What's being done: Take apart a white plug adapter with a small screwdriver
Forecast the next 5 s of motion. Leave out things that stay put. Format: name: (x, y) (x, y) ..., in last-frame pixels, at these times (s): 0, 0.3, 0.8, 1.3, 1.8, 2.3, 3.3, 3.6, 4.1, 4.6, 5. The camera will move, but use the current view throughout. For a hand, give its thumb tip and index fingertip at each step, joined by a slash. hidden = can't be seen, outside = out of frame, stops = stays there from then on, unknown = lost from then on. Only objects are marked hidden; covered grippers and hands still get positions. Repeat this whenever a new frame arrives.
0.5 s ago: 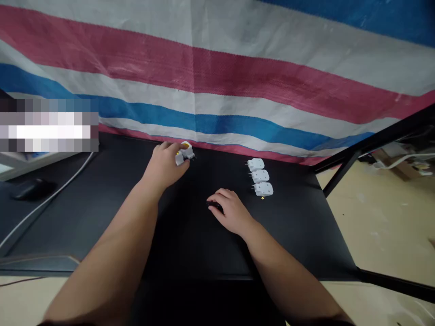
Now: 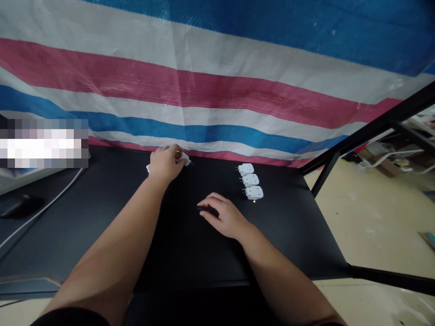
white plug adapter: (184, 159) (202, 176) (212, 198) (212, 200) (212, 202) (212, 204) (213, 207) (213, 205) stops
small screwdriver: (206, 209) (226, 172) (216, 179) (213, 180) (208, 184) (211, 191) (212, 188) (212, 187) (212, 182) (211, 189) (210, 189)
left hand: (185, 160)/(182, 155) (204, 182)/(194, 168) (207, 203)/(217, 191) (208, 205)/(220, 194) (206, 207)/(218, 197) unknown
right hand: (202, 212)/(197, 208) (228, 162)/(227, 159) (214, 174)/(220, 170) (211, 178)/(217, 173) (205, 181)/(210, 179) (209, 189)/(204, 188) (212, 175)/(212, 177) (210, 174)/(208, 181) (211, 168)/(206, 177) (210, 173)/(210, 177) (210, 176)/(210, 178)

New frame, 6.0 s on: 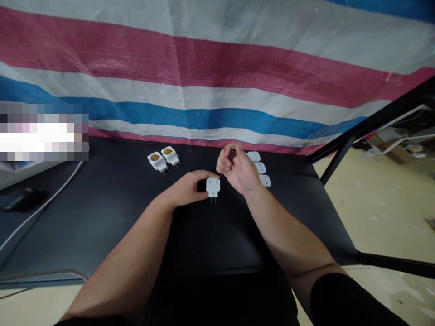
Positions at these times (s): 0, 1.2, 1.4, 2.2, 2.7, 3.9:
small screwdriver: (229, 159) (224, 167) (227, 166) (225, 175) (224, 173) (221, 175)
left hand: (209, 193)/(220, 179) (207, 192)/(221, 178) (206, 192)/(221, 178) (209, 197)/(222, 183) (210, 197)/(223, 183) (211, 196)/(217, 189)
right hand: (238, 136)/(228, 155) (222, 163)/(229, 161) (228, 163)/(231, 161) (224, 165)/(231, 161) (224, 158)/(222, 171) (219, 166)/(217, 170)

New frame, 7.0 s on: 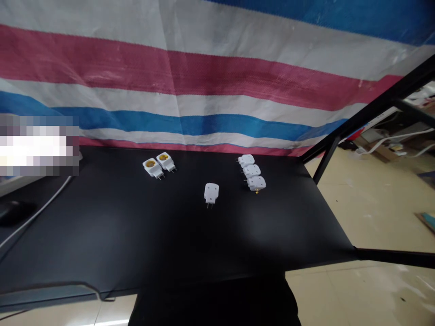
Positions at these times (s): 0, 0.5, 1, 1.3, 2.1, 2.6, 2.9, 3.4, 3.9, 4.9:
small screwdriver: hidden hidden (228, 186) (212, 176) (214, 181) (219, 176) (223, 181) (220, 186) (221, 193) (217, 194)

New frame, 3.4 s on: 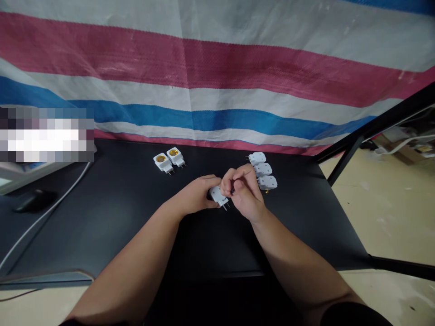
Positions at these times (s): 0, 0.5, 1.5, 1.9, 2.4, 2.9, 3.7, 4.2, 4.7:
small screwdriver: (232, 187) (233, 193) (229, 195) (229, 192) (239, 195) (234, 192) (231, 190) (234, 186) (238, 189)
right hand: (235, 183)/(236, 182) (224, 196)/(228, 192) (233, 189)/(225, 193) (236, 186)/(231, 191) (240, 181)/(230, 197) (238, 188)/(229, 189) (235, 190)/(227, 187) (239, 181)/(229, 189) (243, 180)/(231, 188)

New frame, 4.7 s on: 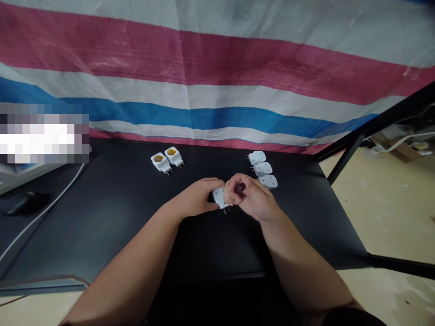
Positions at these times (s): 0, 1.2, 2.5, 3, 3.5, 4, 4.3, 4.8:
white plug adapter: (220, 197) (211, 176) (215, 180) (217, 186) (219, 189) (217, 186) (217, 184) (206, 171)
small screwdriver: (239, 189) (248, 179) (181, 211) stops
left hand: (223, 205)/(227, 199) (204, 183)/(218, 169) (218, 191)/(214, 175) (219, 194)/(217, 178) (220, 197)/(220, 180) (220, 196)/(220, 181) (218, 194)/(221, 175) (211, 178)/(211, 166)
right hand: (244, 179)/(231, 188) (259, 162)/(249, 167) (220, 189)/(216, 177) (219, 198)/(217, 181) (222, 197)/(217, 184) (223, 191)/(216, 181) (224, 184)/(221, 177) (227, 183)/(227, 182)

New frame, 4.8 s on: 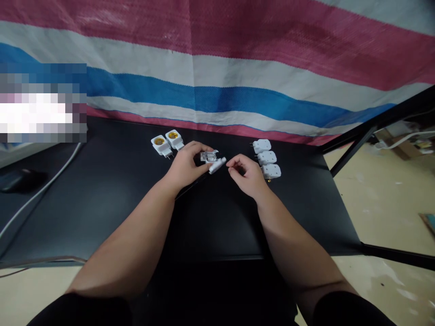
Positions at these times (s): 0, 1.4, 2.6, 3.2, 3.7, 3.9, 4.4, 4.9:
white adapter cover: (217, 166) (223, 181) (223, 176) stops
right hand: (229, 169)/(229, 169) (223, 189)/(223, 176) (230, 179)/(224, 171) (229, 187)/(225, 190) (232, 185)/(228, 190) stops

